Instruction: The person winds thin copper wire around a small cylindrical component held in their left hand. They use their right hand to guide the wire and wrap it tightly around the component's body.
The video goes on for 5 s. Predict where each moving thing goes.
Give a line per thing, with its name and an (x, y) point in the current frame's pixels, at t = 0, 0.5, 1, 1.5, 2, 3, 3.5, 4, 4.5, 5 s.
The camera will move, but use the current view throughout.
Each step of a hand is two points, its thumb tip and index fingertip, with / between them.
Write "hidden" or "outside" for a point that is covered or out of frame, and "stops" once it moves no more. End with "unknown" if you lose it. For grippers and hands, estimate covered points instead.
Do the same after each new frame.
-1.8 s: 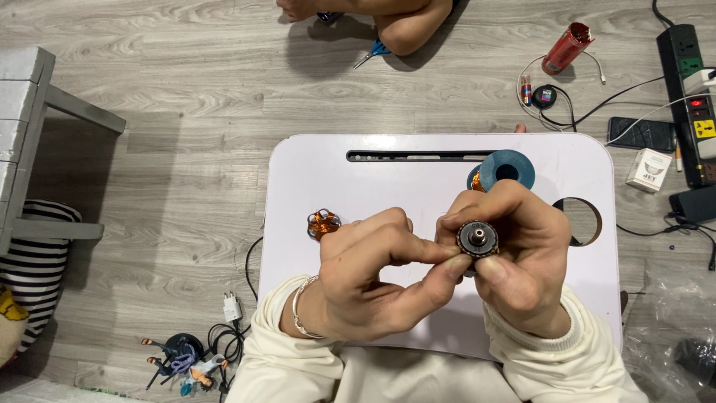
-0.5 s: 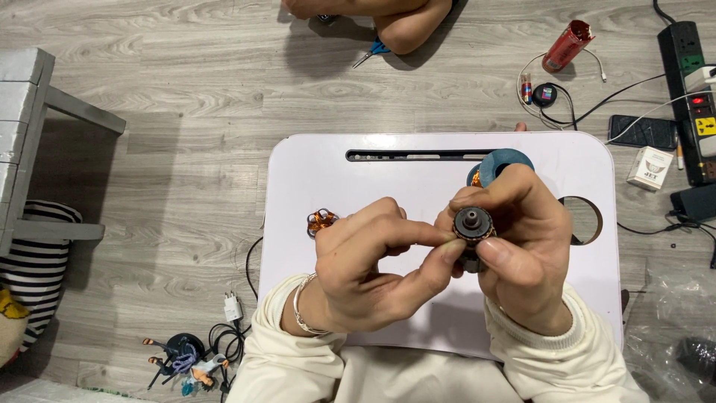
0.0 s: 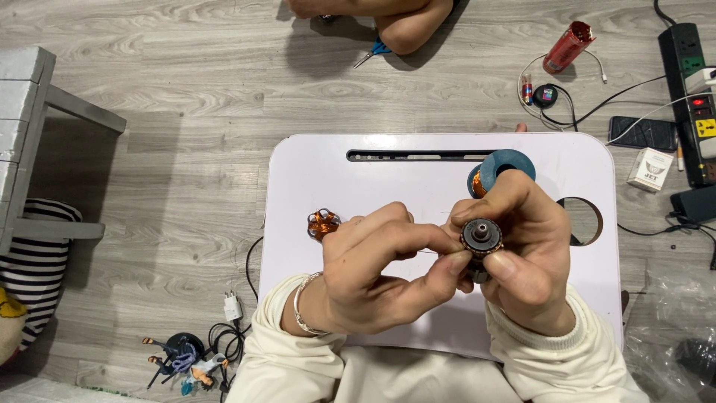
small cylindrical motor armature: (481, 241) (474, 237) (468, 223) (478, 239) (482, 244) (474, 232) (481, 240) (464, 227) (467, 218) (471, 225)
thin copper wire: (434, 252) (427, 249) (421, 237) (430, 252) (434, 257) (427, 245) (428, 251) (417, 242) (422, 228) (424, 237)
left hand: (463, 253)/(447, 238) (457, 254)/(443, 237) (450, 242)/(435, 227) (460, 256)/(445, 241) (459, 259)/(449, 244) (455, 249)/(441, 234) (460, 257)/(450, 242) (446, 248)/(434, 231) (453, 228)/(439, 214) (454, 242)/(440, 228)
right hand: (490, 250)/(479, 224) (463, 257)/(474, 224) (481, 241)/(451, 203) (486, 253)/(456, 228) (483, 260)/(451, 235) (494, 246)/(468, 215) (484, 257)/(464, 227) (473, 242)/(438, 207) (483, 224)/(440, 202) (483, 237)/(443, 214)

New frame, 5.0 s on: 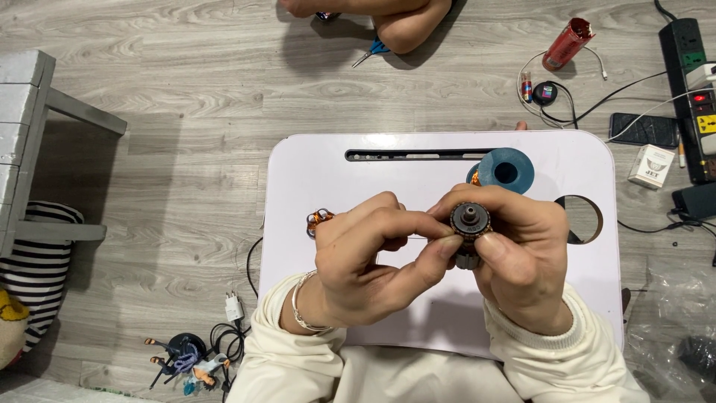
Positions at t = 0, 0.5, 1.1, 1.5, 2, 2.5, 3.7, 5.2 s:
small cylindrical motor armature: (469, 225) (473, 231) (475, 237) (474, 237) (477, 239) (474, 240) (480, 231) (481, 229)
left hand: (451, 242)/(437, 228) (454, 249)/(442, 232) (458, 255)/(445, 237) (457, 254)/(444, 236) (460, 256)/(444, 241) (454, 256)/(442, 243) (458, 248)/(447, 231) (451, 240)/(444, 227)
right hand: (480, 237)/(441, 214) (476, 243)/(440, 220) (479, 249)/(442, 229) (484, 249)/(437, 225) (487, 253)/(443, 231) (480, 256)/(436, 233) (486, 248)/(450, 205) (505, 232)/(486, 207)

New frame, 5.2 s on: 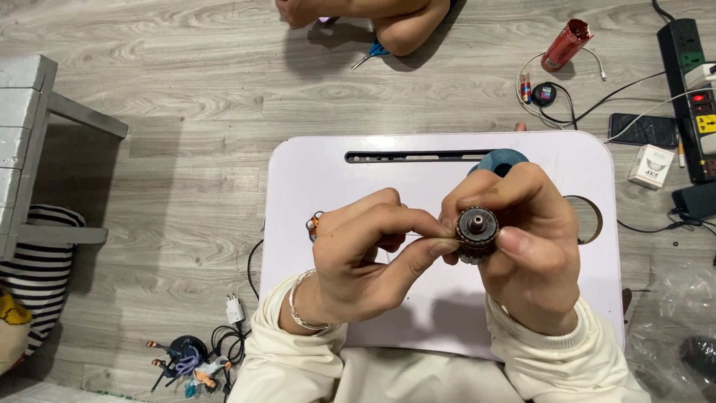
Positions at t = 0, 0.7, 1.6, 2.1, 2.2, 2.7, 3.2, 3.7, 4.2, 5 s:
small cylindrical motor armature: (477, 229) (483, 240) (453, 203) (477, 226) (478, 227) (479, 231) (458, 210) (481, 231) (486, 241) (472, 224)
thin copper wire: (418, 234) (455, 251) (403, 216) (423, 233) (423, 233) (423, 236) (405, 227) (423, 237) (428, 243) (418, 232)
left hand: (447, 241)/(440, 228) (450, 253)/(440, 238) (434, 216)/(420, 209) (449, 237)/(444, 227) (450, 236)/(443, 228) (454, 238)/(445, 232) (437, 226)/(424, 217) (453, 241)/(445, 232) (461, 251)/(454, 242) (446, 234)/(439, 226)
right hand: (501, 232)/(482, 208) (493, 254)/(483, 217) (465, 231)/(444, 173) (490, 238)/(445, 210) (490, 242)/(447, 206) (480, 243)/(484, 204) (466, 230)/(439, 181) (494, 245)/(452, 217) (495, 257)/(476, 225) (496, 237)/(447, 213)

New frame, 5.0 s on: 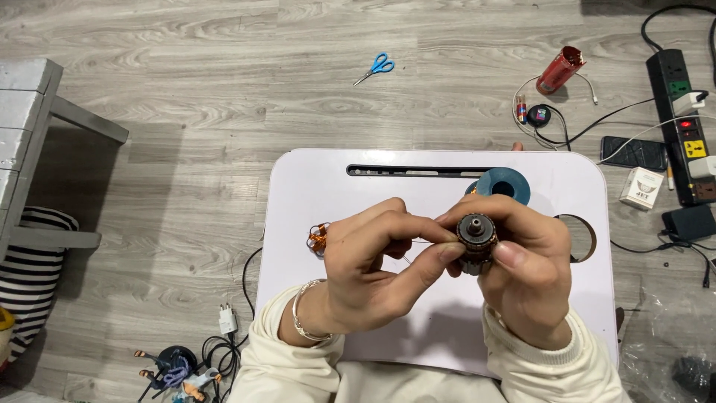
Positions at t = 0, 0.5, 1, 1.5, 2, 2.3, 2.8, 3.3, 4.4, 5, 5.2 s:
small cylindrical motor armature: (475, 235) (481, 240) (486, 245) (465, 225) (482, 242) (485, 245) (477, 241) (482, 242) (488, 247) (488, 253) (476, 243)
left hand: (451, 244)/(445, 236) (453, 245)/(446, 237) (459, 252)/(450, 242) (448, 240)/(435, 230) (460, 252)/(451, 242) (463, 255)/(455, 245) (454, 249)/(444, 241) (456, 248)/(445, 240) (464, 251)/(452, 247) (466, 258)/(452, 248) (454, 250)/(443, 243)
right hand: (498, 248)/(451, 224) (495, 253)/(457, 223) (484, 255)/(485, 211) (476, 242)/(463, 205) (496, 255)/(474, 227) (496, 260)/(472, 234) (456, 266)/(453, 229) (452, 277)/(488, 217) (504, 257)/(474, 233) (504, 265)/(474, 238) (494, 252)/(455, 221)

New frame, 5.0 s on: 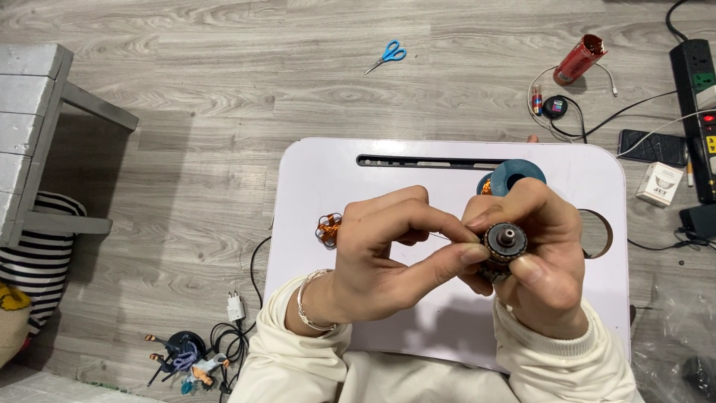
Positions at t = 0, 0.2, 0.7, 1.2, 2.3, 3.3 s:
small cylindrical motor armature: (503, 245) (490, 235) (491, 226) (493, 228) (489, 227) (495, 244)
thin copper wire: (443, 236) (432, 231) (436, 228) (440, 230) (430, 231) (439, 244)
left hand: (481, 250)/(466, 240) (469, 242)/(456, 234) (473, 237)/(458, 229) (478, 239)/(466, 233) (468, 240)/(456, 236) (479, 259)/(464, 249)
right hand: (521, 258)/(489, 229) (510, 244)/(469, 212) (510, 244)/(465, 194) (504, 239)/(458, 206) (475, 249)/(498, 216) (492, 251)/(499, 230)

